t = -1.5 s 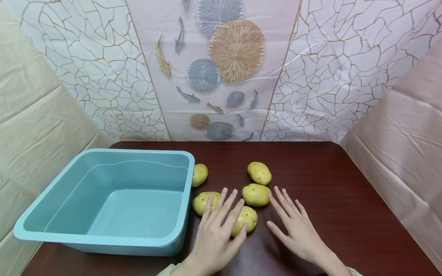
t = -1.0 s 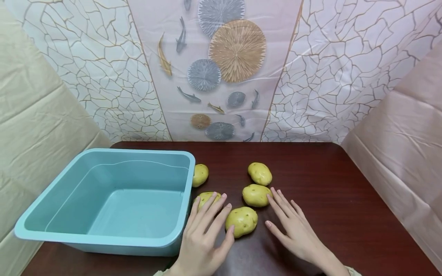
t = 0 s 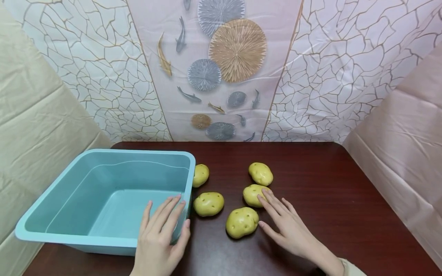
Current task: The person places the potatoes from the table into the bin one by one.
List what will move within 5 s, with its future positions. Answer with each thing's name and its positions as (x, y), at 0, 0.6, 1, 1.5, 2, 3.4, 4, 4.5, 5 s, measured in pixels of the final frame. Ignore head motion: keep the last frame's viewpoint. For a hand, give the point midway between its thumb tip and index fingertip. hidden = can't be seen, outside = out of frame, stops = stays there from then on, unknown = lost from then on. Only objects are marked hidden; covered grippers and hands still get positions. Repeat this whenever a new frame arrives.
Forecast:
left hand: (191, 209) (158, 207) (143, 207) (136, 203) (128, 189) (85, 182) (79, 181) stops
right hand: (262, 207) (258, 208) (254, 211) (249, 216) (244, 219) (240, 223) stops

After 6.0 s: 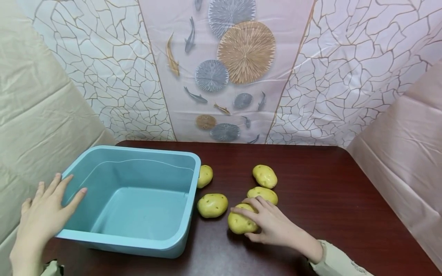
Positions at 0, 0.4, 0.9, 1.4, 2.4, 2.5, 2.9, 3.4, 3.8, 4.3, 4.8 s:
yellow potato: (243, 219) (243, 213) (240, 208) (235, 202) (223, 195) (221, 194) (214, 192) (203, 190) (193, 190) (180, 193) (172, 194)
right hand: (243, 221) (242, 216) (238, 210) (232, 204) (222, 197) (220, 196) (213, 193) (199, 193) (190, 192) (177, 197) (168, 200)

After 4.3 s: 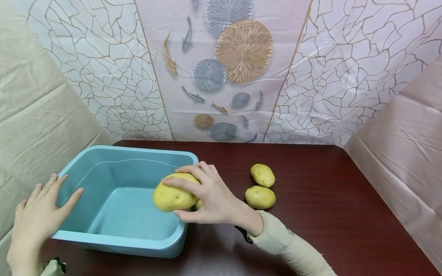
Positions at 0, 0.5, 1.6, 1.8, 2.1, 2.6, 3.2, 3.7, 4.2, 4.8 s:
yellow potato: (177, 192) (169, 193) (157, 192) (157, 192) (166, 198) stops
right hand: (175, 197) (166, 199) (153, 194) (151, 192) (152, 188) (163, 186) (175, 187) (186, 188) (195, 187) (201, 187)

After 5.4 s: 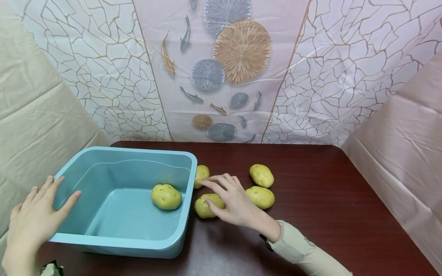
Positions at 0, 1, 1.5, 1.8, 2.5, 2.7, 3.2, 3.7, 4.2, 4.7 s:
right hand: (208, 190) (211, 193) (210, 194) (210, 195) (206, 201) (206, 202) (205, 204) stops

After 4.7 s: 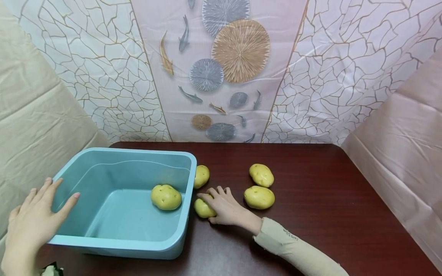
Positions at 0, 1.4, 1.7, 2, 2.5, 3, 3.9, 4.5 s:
yellow potato: (208, 206) (213, 200) (215, 197) (216, 195) (218, 193) (220, 191) (218, 188) (214, 185)
right hand: (207, 205) (212, 200) (214, 196) (215, 195) (218, 192) (219, 190) (218, 188) (214, 185)

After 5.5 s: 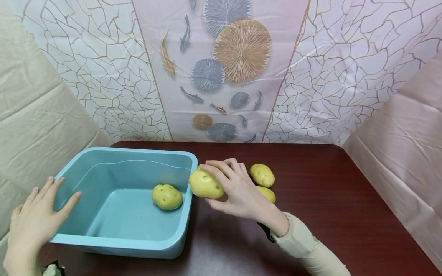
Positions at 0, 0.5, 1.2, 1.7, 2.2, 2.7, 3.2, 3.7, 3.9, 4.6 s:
yellow potato: (207, 183) (202, 182) (188, 186) (178, 193) (171, 195) (162, 195) (157, 192) (154, 189) (152, 187) (147, 187)
right hand: (208, 182) (203, 182) (188, 187) (179, 194) (171, 197) (163, 197) (158, 193) (155, 189) (153, 189) (147, 187)

